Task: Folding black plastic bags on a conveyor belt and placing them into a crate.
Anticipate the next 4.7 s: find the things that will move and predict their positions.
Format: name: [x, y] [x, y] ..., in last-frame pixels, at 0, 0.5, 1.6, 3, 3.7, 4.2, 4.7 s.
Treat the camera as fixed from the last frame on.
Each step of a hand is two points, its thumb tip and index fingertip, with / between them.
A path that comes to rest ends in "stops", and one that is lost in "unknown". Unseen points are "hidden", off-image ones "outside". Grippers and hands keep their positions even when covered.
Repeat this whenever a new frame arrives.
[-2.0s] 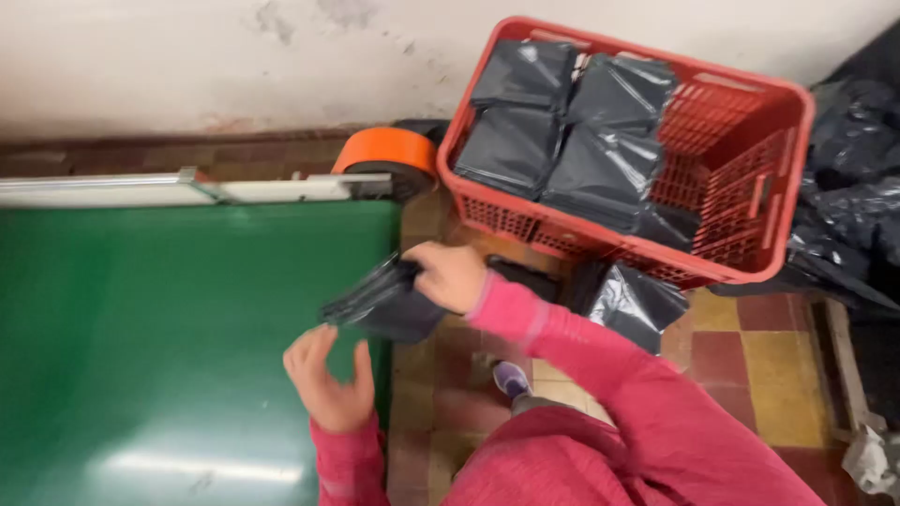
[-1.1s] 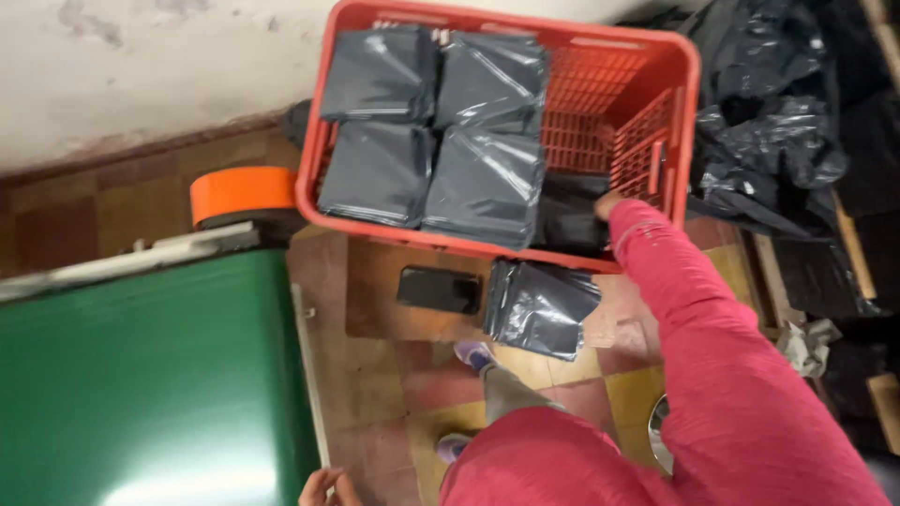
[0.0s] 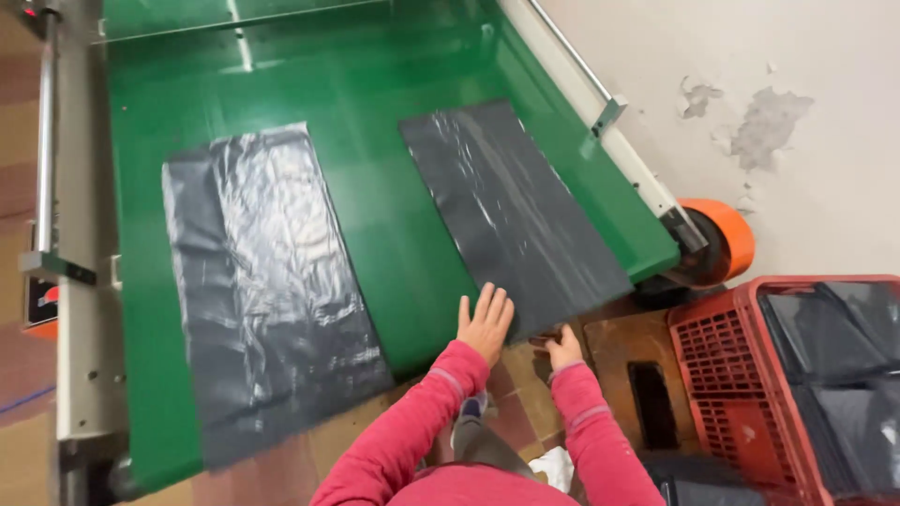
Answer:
black plastic bag: [513, 218] [478, 185] [437, 202] [459, 274] [556, 254] stops
black plastic bag: [270, 288] [270, 288] [270, 288] [270, 288] [270, 288] [288, 297] [287, 273]
left hand: [494, 330]/[504, 298] [428, 180]/[422, 176] [422, 182]/[421, 185] [409, 259]/[408, 269] [300, 365]/[290, 340] [213, 396]/[211, 391] [193, 394]/[196, 374]
right hand: [545, 341]/[545, 326] [572, 218]/[571, 203] [442, 128]/[442, 120] [428, 294]/[414, 269] [398, 349]/[398, 327] [369, 396]/[380, 383] [356, 361]/[373, 350]

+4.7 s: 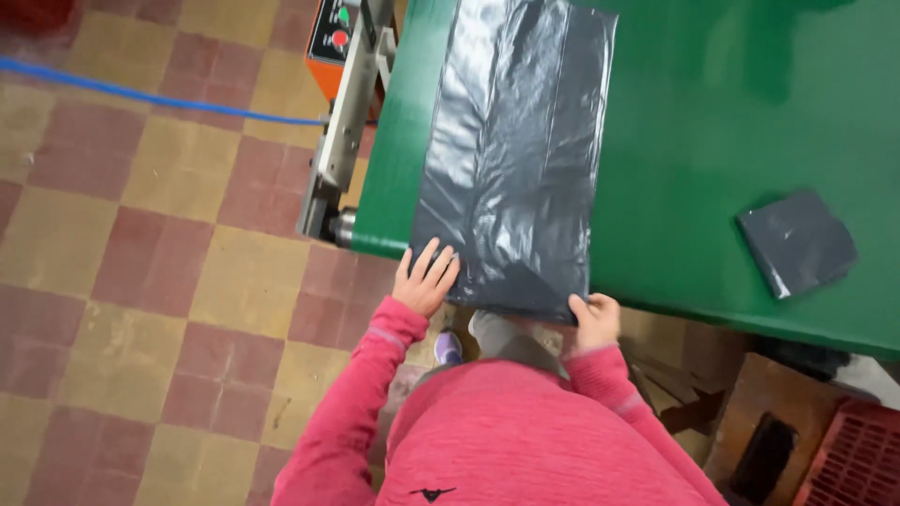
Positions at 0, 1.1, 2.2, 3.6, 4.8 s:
black plastic bag: [797, 243] [797, 243] [797, 243] [797, 241] outside
black plastic bag: [517, 157] [515, 128] [538, 170] [828, 241] outside
left hand: [444, 279]/[454, 262] [512, 59]/[502, 43] [495, 210]/[491, 203] outside outside
right hand: [576, 299]/[592, 292] [573, 22]/[580, 3] [545, 229]/[539, 186] outside outside

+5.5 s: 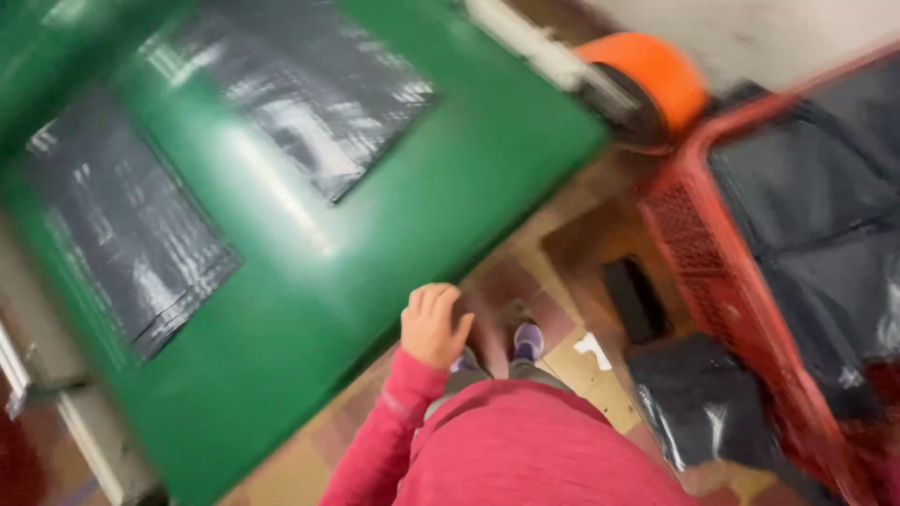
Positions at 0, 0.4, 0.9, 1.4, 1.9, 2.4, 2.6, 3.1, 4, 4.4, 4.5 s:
black plastic bag: [302, 87] [341, 199] [395, 223] [392, 189] [363, 197] [369, 223] [373, 218] [396, 240] [408, 254] stops
black plastic bag: [127, 222] [127, 222] [127, 222] [127, 222] [127, 222] [127, 222] [127, 222] [127, 222] [127, 222] [177, 388] [171, 381]
left hand: [468, 314]/[456, 293] [398, 318]/[389, 292] [330, 265]/[327, 260] [316, 198]/[308, 204] [315, 203]/[347, 190] [329, 283]/[309, 263] [368, 295]/[346, 270] [410, 282]/[412, 279] outside/[214, 502] [207, 482]/[200, 479] [211, 481]/[205, 479]
right hand: [862, 381]/[846, 372] [505, 293]/[496, 283] [516, 191]/[513, 165] [419, 112]/[421, 76] [376, 135]/[366, 122] [455, 216]/[442, 213] [459, 219]/[449, 215] [420, 307]/[399, 303] [375, 421]/[379, 412] [335, 389]/[347, 388] [334, 381]/[349, 381]

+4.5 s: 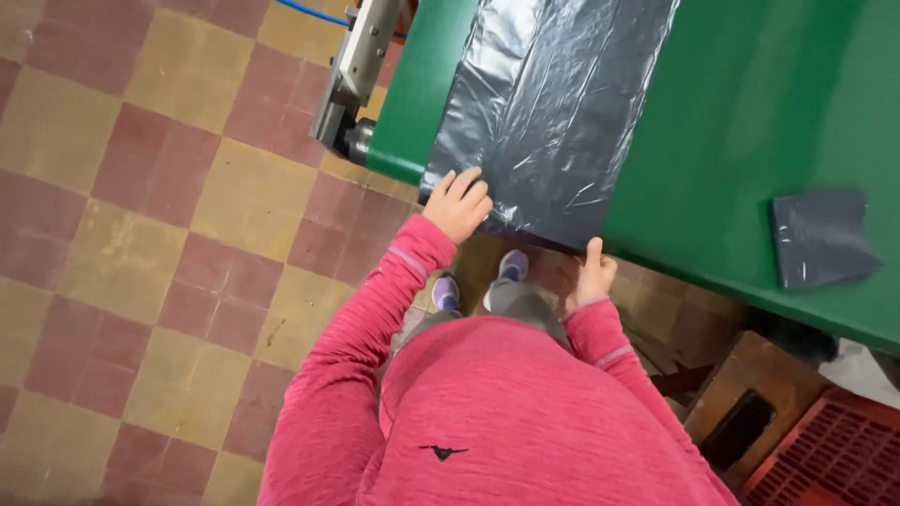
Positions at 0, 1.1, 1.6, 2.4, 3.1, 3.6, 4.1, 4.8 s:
black plastic bag: [823, 239] [823, 239] [823, 239] [823, 239] [823, 239] [896, 281] [868, 282] outside
black plastic bag: [551, 101] [555, 96] [559, 111] [572, 157] [604, 178] [884, 273] [847, 272] outside
left hand: [482, 209]/[482, 203] outside [573, 55]/[565, 52] [512, 198]/[508, 189] [615, 147]/[611, 122] outside outside outside
right hand: [597, 243]/[592, 252] outside/[682, 28] [644, 49]/[655, 30] [535, 220]/[540, 182] [611, 209]/[612, 211] outside [894, 303]/outside outside

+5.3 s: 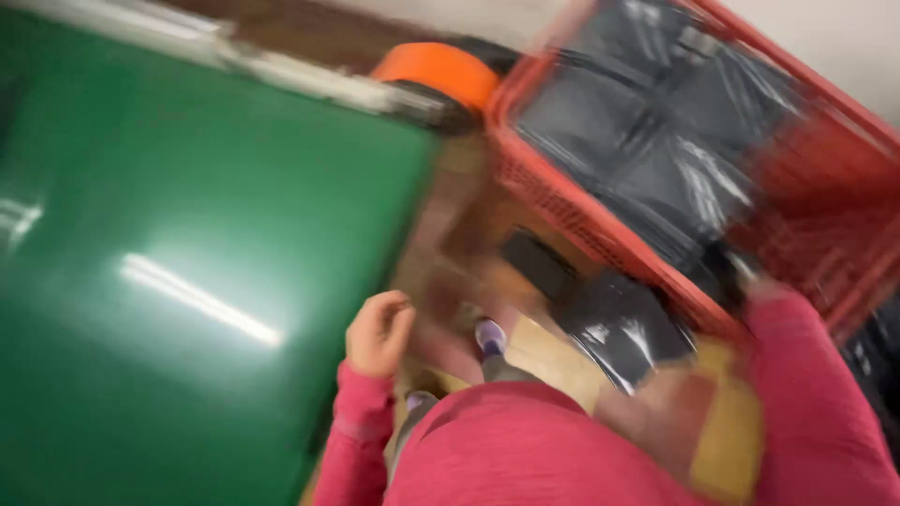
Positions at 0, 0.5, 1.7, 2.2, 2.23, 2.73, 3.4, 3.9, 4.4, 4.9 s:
black plastic bag: hidden [22, 229] [236, 370] [257, 312] [257, 314] [230, 334] [261, 343] [300, 318] [297, 369] [293, 378]
left hand: [406, 312]/[401, 300] [337, 385]/[311, 369] [185, 400]/[184, 394] [196, 319]/[186, 321] [194, 320]/[185, 322] [184, 360]/[232, 326] [274, 404]/[256, 392] [250, 329]/[280, 342] [271, 387]/[262, 377] outside

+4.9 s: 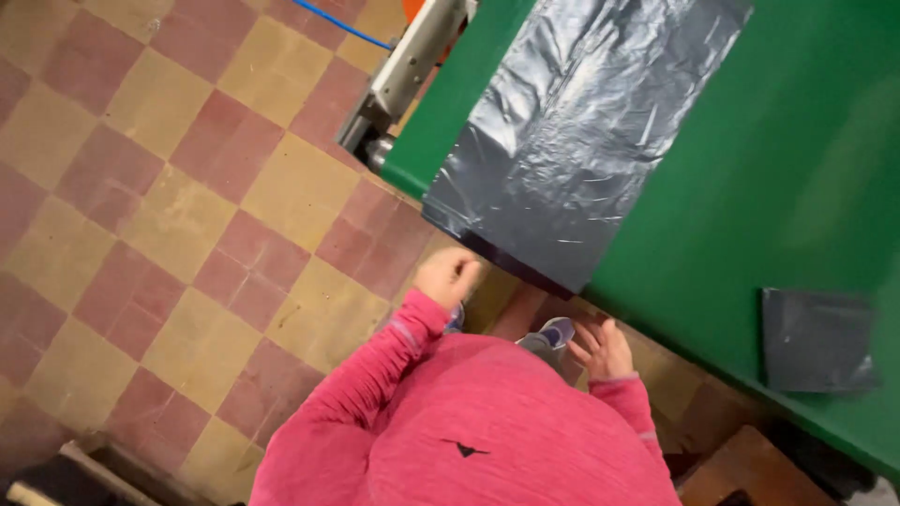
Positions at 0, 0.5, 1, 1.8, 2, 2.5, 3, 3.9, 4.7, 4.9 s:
black plastic bag: [818, 340] [818, 340] [818, 340] [818, 340] [818, 340] [818, 340] [818, 340] [818, 340] outside [878, 407]
black plastic bag: [584, 126] [600, 189] [592, 163] [587, 161] [585, 186] [617, 178] [613, 180] [631, 224] outside [867, 401]
left hand: [481, 270]/[477, 261] [495, 251]/[500, 246] [481, 259]/[493, 243] [582, 44]/[580, 32] [574, 68]/[575, 59] [595, 70]/[623, 123] [561, 129]/[554, 95] [630, 171]/[614, 180] outside [897, 381]/[886, 362]
right hand: [613, 323]/[596, 313] [606, 323]/[599, 323] [589, 302]/[601, 285] [701, 99]/[710, 108] [668, 117]/[701, 95] [691, 121]/[697, 110] [660, 225]/[662, 216] [644, 250]/[642, 240] outside outside

